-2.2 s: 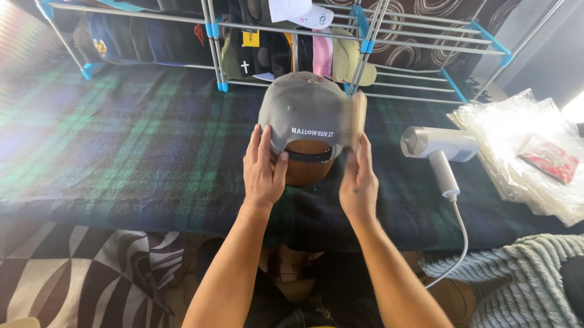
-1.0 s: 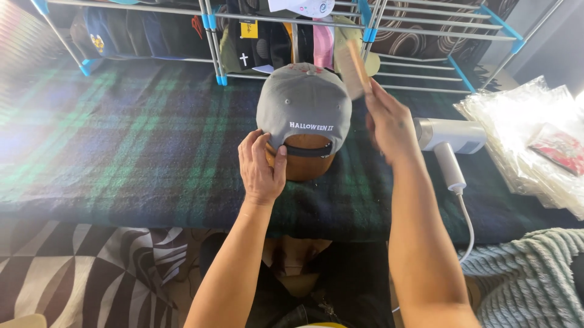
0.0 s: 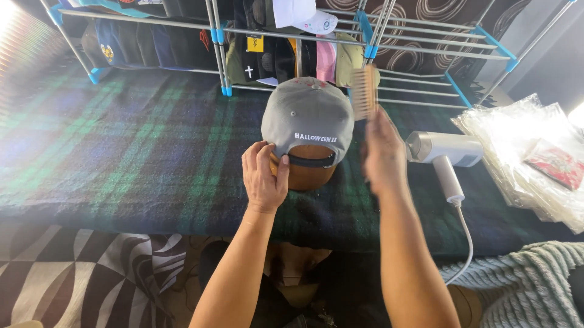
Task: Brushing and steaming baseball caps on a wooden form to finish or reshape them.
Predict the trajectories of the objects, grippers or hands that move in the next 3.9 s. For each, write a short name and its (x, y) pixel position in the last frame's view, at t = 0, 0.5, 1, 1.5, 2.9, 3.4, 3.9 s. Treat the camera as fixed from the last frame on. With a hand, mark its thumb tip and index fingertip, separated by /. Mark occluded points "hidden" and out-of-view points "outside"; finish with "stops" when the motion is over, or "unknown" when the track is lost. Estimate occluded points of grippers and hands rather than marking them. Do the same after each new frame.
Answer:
wooden brush: (369, 108) (348, 169) (340, 196) (356, 132) (405, 157) (370, 155) (385, 176)
left hand: (286, 158)/(272, 147) (285, 157)/(271, 147) (286, 158)/(273, 147) (284, 156)/(271, 147) (257, 153)/(242, 145) (247, 103)/(253, 99) (257, 121)/(266, 111)
right hand: (371, 130)/(372, 121) (339, 184)/(352, 164) (336, 200)/(342, 189) (353, 125)/(352, 132) (409, 164)/(405, 166) (374, 126)/(378, 122) (361, 127)/(348, 120)

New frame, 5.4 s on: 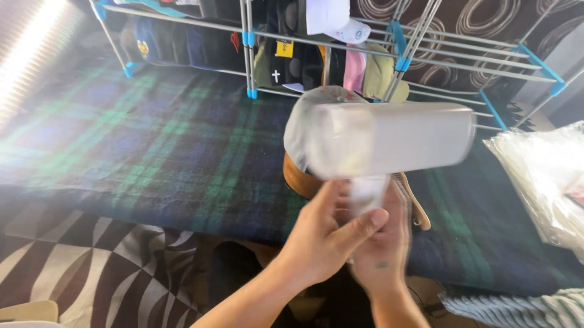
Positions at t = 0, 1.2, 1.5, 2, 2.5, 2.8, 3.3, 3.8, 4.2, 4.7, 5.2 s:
white handheld steamer: (383, 144) (314, 51) (277, 56) (250, 96) (245, 135) (229, 127) (245, 114) (234, 112) (243, 115) (238, 148) (318, 61)
left hand: (381, 215)/(367, 195) (279, 66)/(267, 69) (264, 77)/(258, 78) (245, 122)/(240, 125) (246, 156)/(239, 160) (230, 150)/(222, 154) (247, 139)/(243, 145) (235, 136)/(230, 142) (250, 140)/(246, 145) (240, 167)/(235, 173) (293, 86)/(281, 77)
right hand: (353, 205)/(363, 175) (384, 104)/(366, 108) (381, 109)/(363, 114) (380, 111)/(357, 112) (382, 111)/(358, 109) (385, 112)/(363, 112) (384, 112)/(358, 110) (384, 116)/(357, 114) (384, 113)/(353, 111) (389, 115)/(360, 116) (385, 116)/(367, 112)

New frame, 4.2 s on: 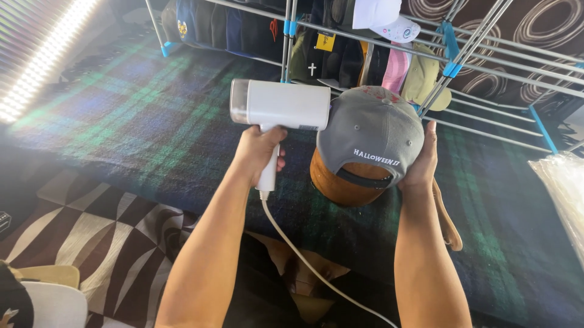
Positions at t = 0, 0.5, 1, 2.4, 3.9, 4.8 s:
white handheld steamer: (278, 107) (271, 140) (378, 58) (270, 175) (297, 153) (281, 165)
left hand: (285, 133)/(279, 138) (271, 160)/(264, 165) (346, 83)/(331, 71) (296, 195)/(284, 194) (321, 176)/(319, 211) (297, 188)/(297, 219)
right hand: (435, 121)/(398, 115) (438, 124)/(404, 122) (434, 125)/(411, 118) (435, 119)/(398, 112) (433, 119)/(398, 116) (437, 119)/(396, 117)

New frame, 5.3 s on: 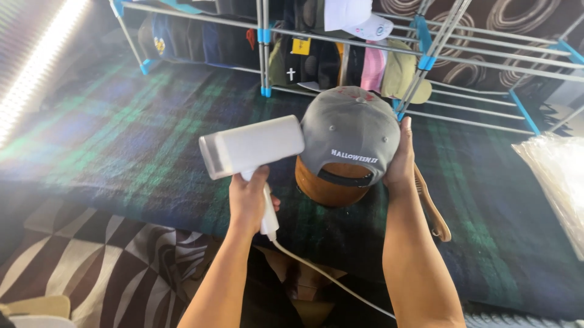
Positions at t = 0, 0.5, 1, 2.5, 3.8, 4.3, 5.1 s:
white handheld steamer: (252, 149) (250, 111) (378, 60) (263, 155) (300, 110) (332, 175) (461, 156)
left hand: (264, 166)/(259, 175) (273, 147)/(260, 171) (358, 89)/(336, 87) (279, 174)/(277, 190) (316, 147)/(286, 148) (311, 206)/(292, 170) (418, 237)/(428, 184)
right hand: (411, 114)/(377, 115) (411, 114)/(382, 121) (408, 118)/(379, 110) (413, 117)/(378, 121) (405, 118)/(386, 128) (408, 123)/(388, 128) (426, 192)/(423, 168)

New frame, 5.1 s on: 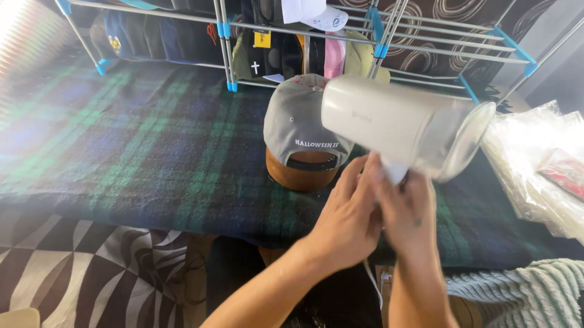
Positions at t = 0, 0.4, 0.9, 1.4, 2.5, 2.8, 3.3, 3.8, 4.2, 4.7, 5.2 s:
white handheld steamer: (401, 129) (360, 69) (380, 92) (391, 164) (373, 62) (400, 79) (400, 144) (402, 150) (405, 169) (387, 170) (380, 188)
left hand: (374, 205)/(376, 157) (281, 168)/(284, 162) (297, 159)/(266, 144) (299, 158)/(263, 140) (295, 159)/(263, 144) stops
right hand: (374, 162)/(373, 144) (369, 107)/(372, 85) (372, 132)/(387, 101) (368, 184)/(364, 206) (390, 64)/(402, 69) (410, 90)/(407, 108) (403, 152)/(395, 168) (402, 166)/(392, 177) (397, 182)/(386, 198) (362, 184)/(370, 183) (363, 206)/(363, 205)

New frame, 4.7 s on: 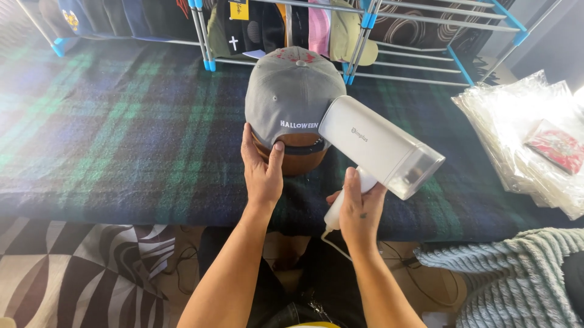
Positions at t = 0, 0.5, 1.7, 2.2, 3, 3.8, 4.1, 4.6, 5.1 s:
white handheld steamer: (380, 149) (373, 167) (410, 120) (353, 28) (380, 136) (390, 116) (378, 97) (400, 119) (383, 141)
right hand: (354, 164)/(362, 162) (355, 187)/(355, 186) (398, 151)/(405, 138) (371, 33)/(386, 40) (385, 146)/(377, 165) (391, 129)/(380, 144) (380, 105)/(374, 124) (386, 137)/(383, 145) (363, 161)/(369, 166)

